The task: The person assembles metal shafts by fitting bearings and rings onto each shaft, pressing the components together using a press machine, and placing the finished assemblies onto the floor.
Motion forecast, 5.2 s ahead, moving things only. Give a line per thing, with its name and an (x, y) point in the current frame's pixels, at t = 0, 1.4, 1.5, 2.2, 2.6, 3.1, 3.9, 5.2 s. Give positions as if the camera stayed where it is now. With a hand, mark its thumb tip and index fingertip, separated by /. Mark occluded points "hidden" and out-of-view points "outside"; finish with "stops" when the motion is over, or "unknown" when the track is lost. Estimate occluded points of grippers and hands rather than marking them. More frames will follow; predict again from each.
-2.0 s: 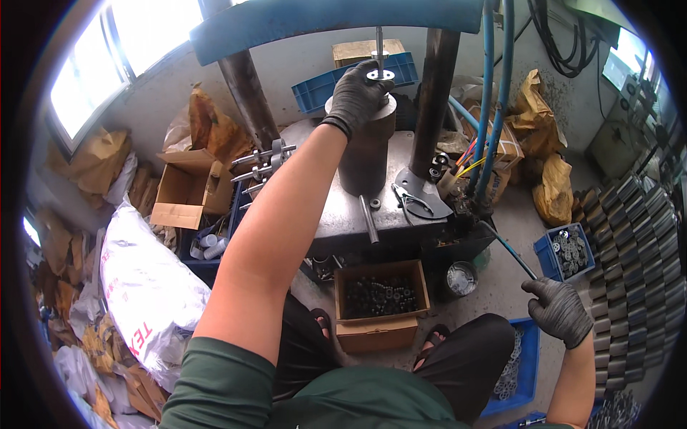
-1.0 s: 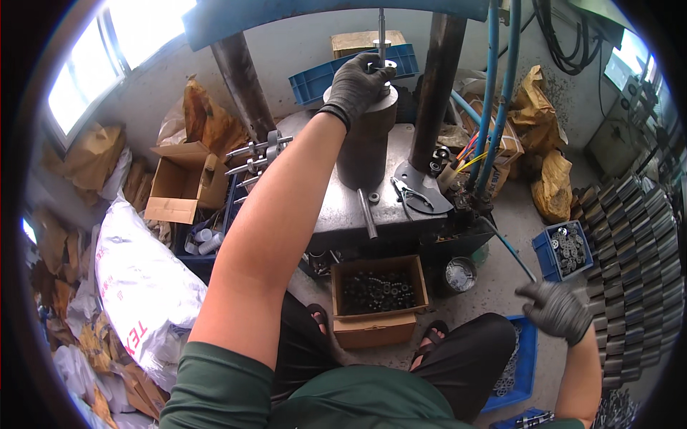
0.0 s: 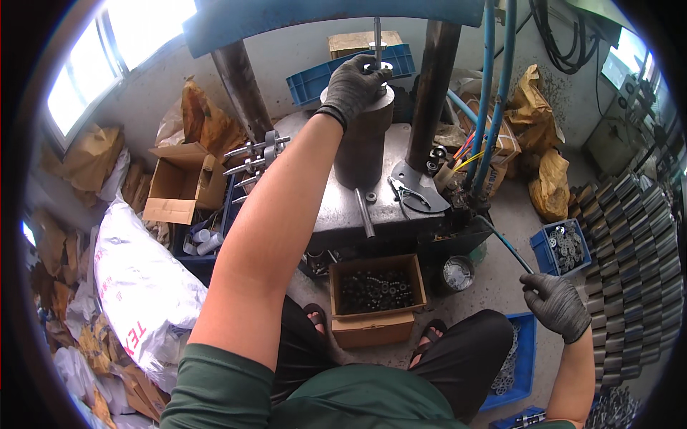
blue press lever with chrome knob: (511, 248) (522, 231) (512, 237) (526, 243) stops
metal shaft with rotor: (379, 68) (410, 204) (409, 238) (389, 268) (371, 239) (365, 261) (556, 391) hidden
left hand: (392, 74)/(378, 66) (408, 210)/(409, 179) (404, 248)/(414, 218) (395, 261)/(403, 240) (378, 247)/(377, 218) (353, 239)/(354, 213) (369, 283)/(385, 276) (300, 190)/(302, 184)
right hand: (528, 297)/(524, 283) (553, 208)/(555, 199) (533, 252)/(537, 237) (414, 234)/(380, 245) (442, 246)/(422, 240) (384, 248)/(377, 250) (570, 381)/(563, 377) (474, 273)/(471, 266)

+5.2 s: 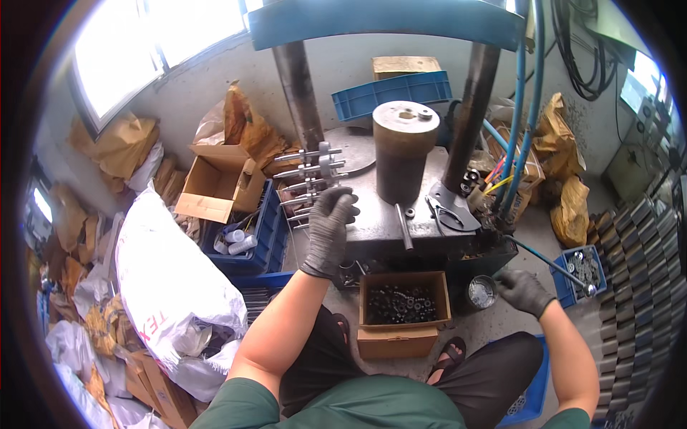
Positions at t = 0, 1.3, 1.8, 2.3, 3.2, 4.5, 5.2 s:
metal shaft with rotor: hidden (382, 208) (401, 236) (399, 229) (401, 227) (423, 92) (425, 95)
small steel bearing: (409, 212) hidden (421, 212) (433, 111) (424, 112) hidden hidden
left hand: (349, 199)/(351, 194) (395, 209)/(391, 196) (399, 225)/(396, 221) (413, 230)/(409, 231) (413, 242)/(413, 226) (429, 105)/(432, 86) (434, 108)/(431, 90)
right hand: (500, 289)/(497, 282) (436, 239)/(431, 226) (423, 214)/(428, 210) (440, 113)/(443, 105) (451, 189)/(454, 180) (449, 299)/(445, 280) (550, 313)/(546, 300)

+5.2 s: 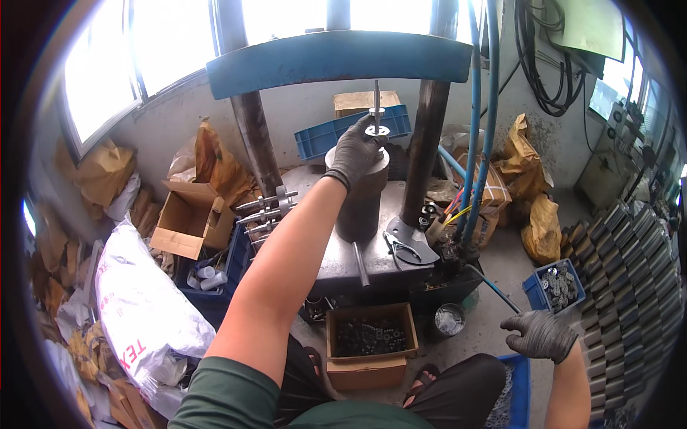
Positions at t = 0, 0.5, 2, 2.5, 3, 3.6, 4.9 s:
blue press lever with chrome knob: (500, 294) (495, 301) (500, 275) (493, 292) (494, 291) (494, 287) (517, 288)
metal shaft with rotor: (377, 132) (377, 130) (373, 132) (376, 131) (378, 132) (379, 131) (394, 340)
left hand: (386, 145)/(383, 126) (383, 142)/(380, 118) (387, 135)/(377, 128) (387, 133)/(378, 129) (389, 135)/(378, 129) (390, 136)/(378, 129) (383, 327)/(409, 313)
right hand: (512, 338)/(508, 324) (508, 350)/(506, 344) (530, 275)/(528, 258) (512, 334)/(507, 323) (517, 332)/(511, 320) (523, 316)/(519, 307) (423, 308)/(402, 308)

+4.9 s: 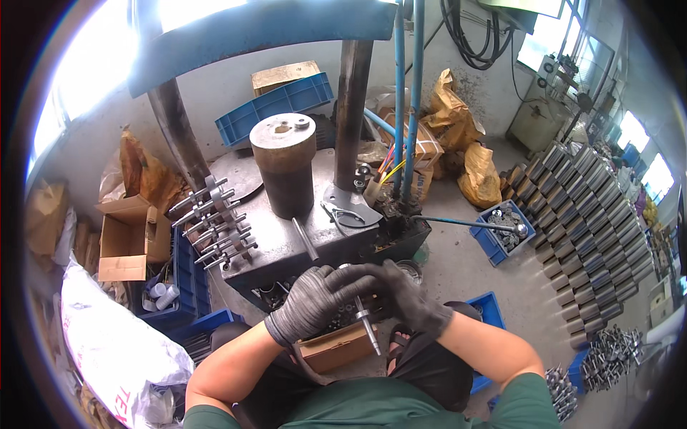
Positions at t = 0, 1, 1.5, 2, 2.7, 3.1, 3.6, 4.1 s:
metal shaft with rotor: (360, 307) (329, 276) (346, 294) (513, 340) (494, 351) (430, 367) (388, 329) (405, 353)
left hand: (345, 297)/(367, 277) (329, 278)/(326, 257) (325, 276)/(325, 257) (327, 292)/(329, 282) (446, 360)/(452, 333) (427, 383)/(429, 352) (392, 336)/(395, 324) (413, 365)/(417, 343)
right hand: (380, 267)/(358, 273) (363, 268)/(354, 262) (361, 266)/(349, 280) (527, 320)/(519, 319) (473, 363)/(508, 311) (413, 379)/(439, 318) (448, 367)/(460, 328) (399, 373)/(398, 322)

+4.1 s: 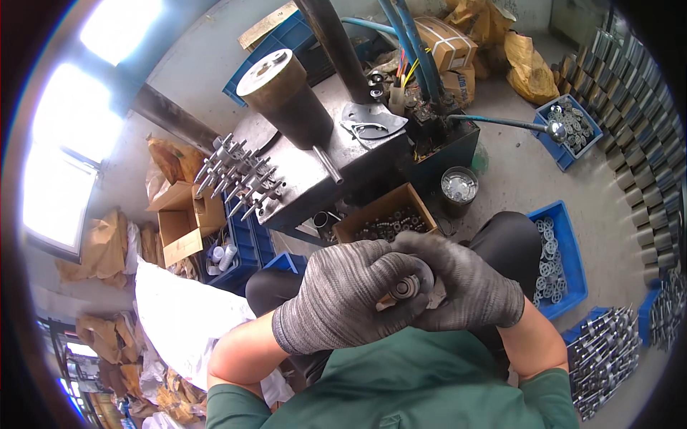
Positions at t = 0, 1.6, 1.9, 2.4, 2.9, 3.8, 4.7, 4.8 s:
metal shaft with rotor: (411, 282) (624, 278) (629, 321) (623, 313) hidden hidden hidden hidden
left hand: (419, 300)/(420, 270) (352, 207)/(349, 211) (331, 198)/(332, 201) (324, 195)/(329, 196) (339, 200)/(339, 198) (347, 215)/(342, 205) (300, 154)/(301, 150) (288, 154)/(291, 151)
right hand: (413, 308)/(403, 242) (622, 263)/(632, 253) (629, 312)/(632, 314) (625, 321)/(630, 322) (632, 303)/(638, 302) (616, 297)/(632, 284) (521, 194)/(516, 189) (463, 194)/(456, 190)

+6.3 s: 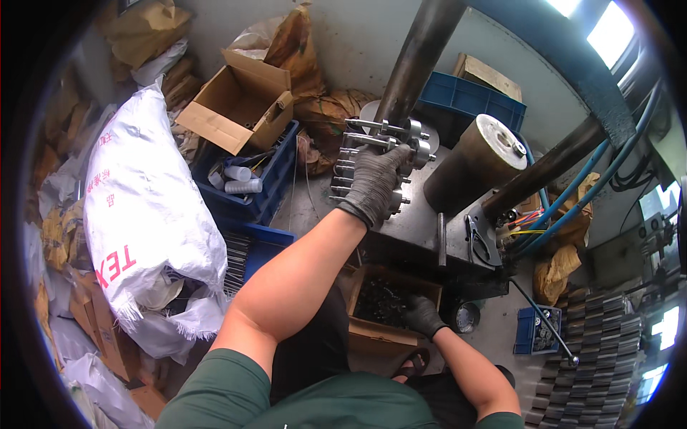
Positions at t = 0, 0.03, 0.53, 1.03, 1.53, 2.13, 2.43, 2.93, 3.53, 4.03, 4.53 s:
blue press lever with chrome knob: (543, 317) (543, 317) (543, 317) (543, 317) (543, 317) (543, 317) (543, 317) (543, 317) (537, 309) (521, 324) (524, 322)
metal shaft with rotor: (389, 144) (392, 144) (442, 199) (439, 228) (450, 223) (520, 128) (517, 117) (519, 123) (510, 119) (517, 122) (516, 122)
small steel bearing: hidden hidden (516, 195) (513, 145) (515, 145) (515, 145) (515, 145) hidden hidden hidden hidden
left hand: (410, 146)/(409, 150) (410, 148)/(408, 149) (465, 220)/(459, 200) (455, 239)/(450, 234) (461, 252)/(459, 231) (525, 159)/(521, 132) (523, 133)/(523, 109) (526, 142)/(527, 122) (514, 132)/(516, 109) (519, 135)/(524, 111) (521, 134)/(523, 113)
right hand: (402, 309)/(404, 299) (404, 308)/(406, 299) (512, 202)/(514, 190) (513, 144)/(517, 140) (516, 185)/(518, 183) (449, 304)/(443, 304) (437, 322)/(433, 316) (445, 335)/(450, 317) (553, 340)/(551, 330) (518, 370)/(516, 367) (527, 364)/(525, 355)

